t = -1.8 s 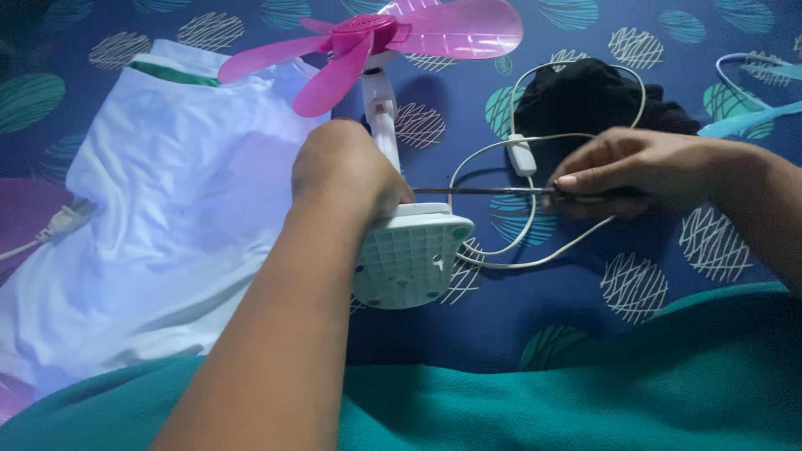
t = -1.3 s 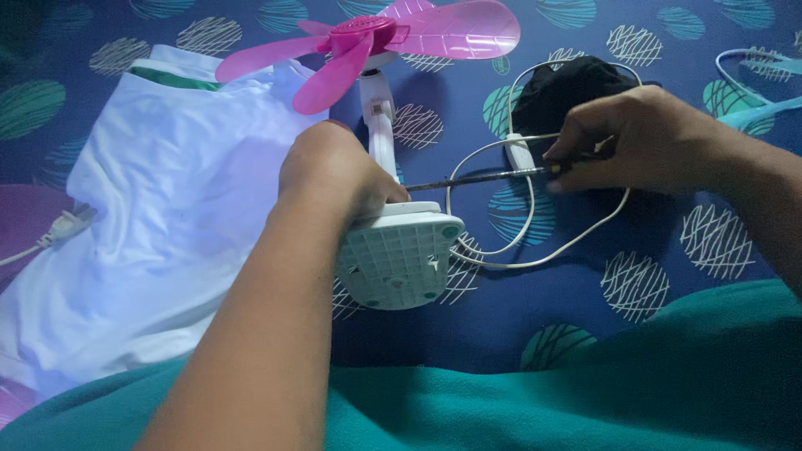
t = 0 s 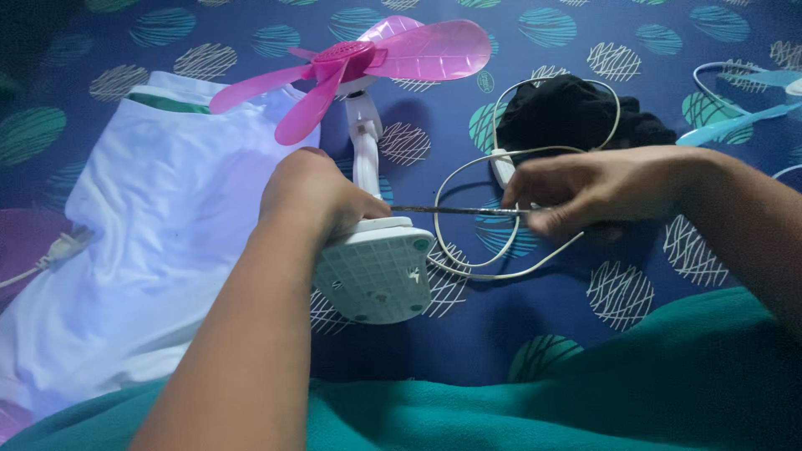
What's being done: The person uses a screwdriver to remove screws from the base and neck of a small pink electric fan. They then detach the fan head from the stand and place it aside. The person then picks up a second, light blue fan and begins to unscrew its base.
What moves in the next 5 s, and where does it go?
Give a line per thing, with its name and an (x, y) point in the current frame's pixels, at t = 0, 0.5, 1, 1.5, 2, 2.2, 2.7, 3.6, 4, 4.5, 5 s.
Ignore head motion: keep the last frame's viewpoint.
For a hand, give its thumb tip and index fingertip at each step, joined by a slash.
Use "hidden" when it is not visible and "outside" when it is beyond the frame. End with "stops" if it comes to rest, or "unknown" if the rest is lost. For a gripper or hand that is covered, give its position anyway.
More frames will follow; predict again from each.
screwdriver with black and yellow handle: (533, 212) (517, 197) (527, 191) (529, 215) (527, 186) (532, 215) (531, 203) (548, 163) (514, 163) (465, 202) (462, 211)
left hand: (385, 222)/(336, 201) (385, 222)/(332, 200) (381, 221)/(324, 208) (382, 224)/(329, 208) (381, 223)/(329, 208) (381, 222)/(330, 209) (376, 226)/(328, 212) (367, 179)/(344, 192) (373, 171)/(342, 191) (410, 182)/(391, 197) (408, 184)/(397, 200)
right hand: (533, 223)/(523, 210) (525, 204)/(506, 196) (525, 213)/(516, 184) (521, 194)/(523, 242) (547, 192)/(543, 181) (521, 200)/(526, 234) (530, 189)/(554, 206) (543, 140)/(545, 178) (495, 225)/(500, 193) (440, 251)/(427, 221) (441, 247)/(411, 223)

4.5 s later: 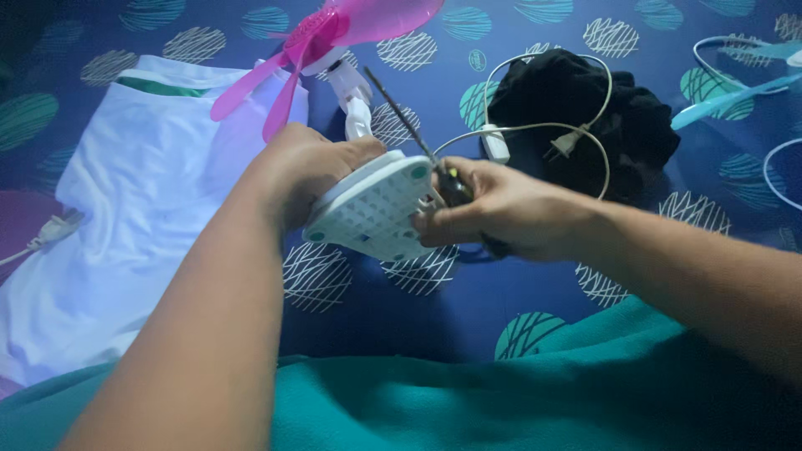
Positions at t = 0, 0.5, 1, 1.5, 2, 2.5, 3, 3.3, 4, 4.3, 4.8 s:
pink-bladed white clip fan: (358, 110) (356, 116) (350, 117) (345, 114) (342, 118) (344, 115) stops
screwdriver with black and yellow handle: (449, 177) (445, 185) (477, 175) (520, 157) (513, 143) (511, 139) (510, 139) (509, 140) (514, 146) (511, 141) (512, 154)
left hand: (394, 158)/(378, 175) (392, 160)/(383, 178) (361, 168)/(358, 190) (354, 158)/(345, 187) (347, 161)/(339, 177) (344, 166)/(334, 172) (345, 167)/(334, 174) (346, 166)/(335, 174) (356, 172)/(336, 170) stops
right hand: (422, 225)/(413, 197) (422, 220)/(396, 199) (463, 212)/(462, 191) (541, 167)/(520, 142) (546, 158)/(518, 131) (544, 155)/(514, 128) (545, 154)/(516, 125) (540, 153)/(511, 125) (536, 122)/(537, 140) (524, 164)/(522, 136) (526, 171)/(497, 135)

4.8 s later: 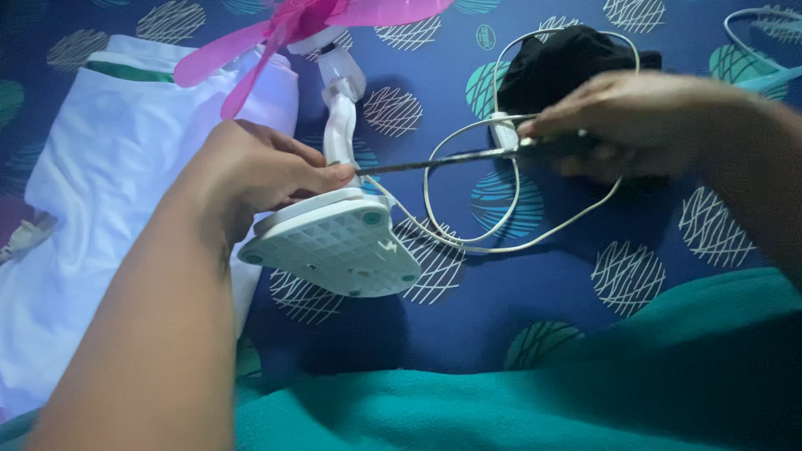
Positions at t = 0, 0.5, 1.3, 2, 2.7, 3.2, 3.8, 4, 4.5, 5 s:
screwdriver with black and yellow handle: (526, 149) (519, 122) (525, 125) (524, 118) (524, 120) (532, 142) (528, 159) (527, 147) (528, 157) (528, 168)
right hand: (540, 168)/(509, 128) (538, 137)/(535, 103) (537, 134)/(540, 108) (542, 122)/(538, 100) (546, 133)/(535, 110) (540, 164)/(541, 133) (529, 175)/(522, 146) (539, 166)/(540, 134) (536, 176)/(533, 145) (540, 168)/(529, 166)

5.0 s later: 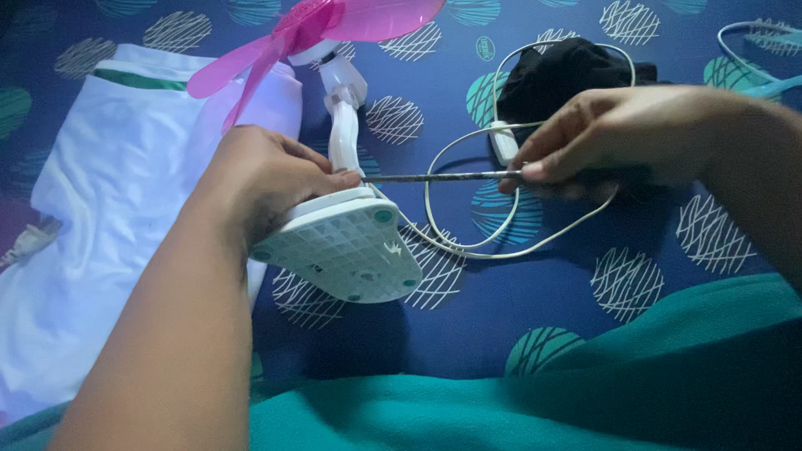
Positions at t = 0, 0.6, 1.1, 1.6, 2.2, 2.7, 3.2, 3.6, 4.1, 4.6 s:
screwdriver with black and yellow handle: (528, 174) (517, 123) (529, 178) (518, 129) (531, 168) (516, 172) (522, 175) (512, 166) (518, 195) (499, 175)
right hand: (539, 175)/(529, 173) (524, 144)/(508, 112) (531, 155)/(522, 172) (514, 144)/(505, 119) (529, 192)/(541, 168) (524, 170)/(514, 168) (520, 198)/(514, 171) (513, 160)/(510, 166) (509, 201)/(497, 198) (489, 180)/(476, 165)

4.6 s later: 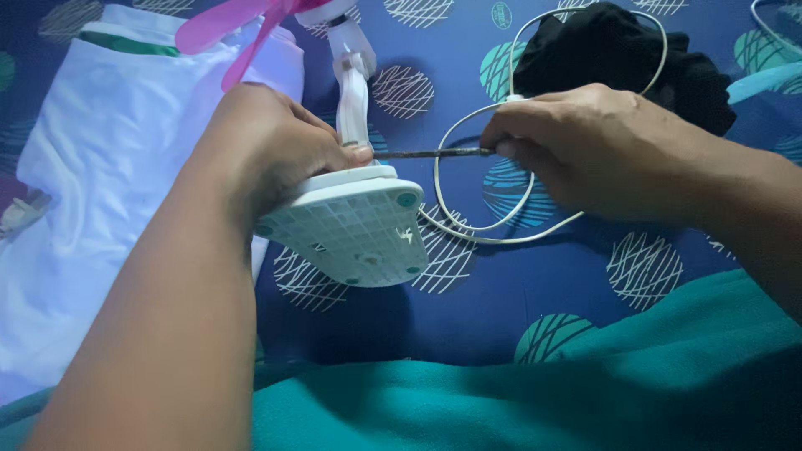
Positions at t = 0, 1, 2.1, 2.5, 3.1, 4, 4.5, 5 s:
screwdriver with black and yellow handle: (516, 150) (516, 145) (531, 166) (520, 92) (542, 132) (509, 173) (514, 138) (536, 194)
left hand: (365, 163)/(340, 159) (339, 151)/(332, 148) (355, 158)/(357, 161) (359, 142)/(368, 142) (376, 151)/(380, 153) (353, 167)/(363, 164) (361, 163)/(358, 160) (351, 164)/(351, 157)
right hand: (505, 156)/(491, 140) (488, 158)/(470, 139) (478, 161)/(484, 176) (501, 118)/(481, 93) (514, 132)/(525, 153) (475, 169)/(457, 186) (453, 172)/(446, 158) (471, 165)/(465, 199)

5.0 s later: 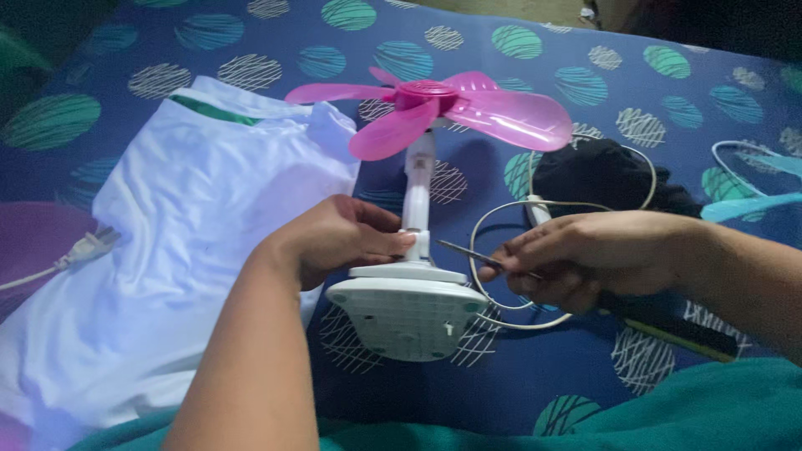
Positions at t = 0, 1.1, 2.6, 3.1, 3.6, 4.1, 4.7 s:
pink-bladed white clip fan: (420, 177) (405, 181) (416, 204) (413, 204) (413, 209) (403, 212) (387, 220)
screwdriver with black and yellow handle: (564, 286) (579, 227) (568, 212) (554, 211) (536, 220) (550, 201) (526, 242)
left hand: (412, 241)/(401, 232) (409, 203)/(413, 181) (415, 228)/(416, 203) (412, 230)/(414, 201) (414, 233)/(414, 204) (403, 238)/(405, 202) (387, 249)/(390, 207)
right hand: (511, 255)/(500, 281) (570, 248)/(550, 206) (564, 229)/(544, 205) (566, 226)/(548, 205) (555, 203)/(539, 215) (559, 215)/(550, 192) (526, 261)/(513, 240)

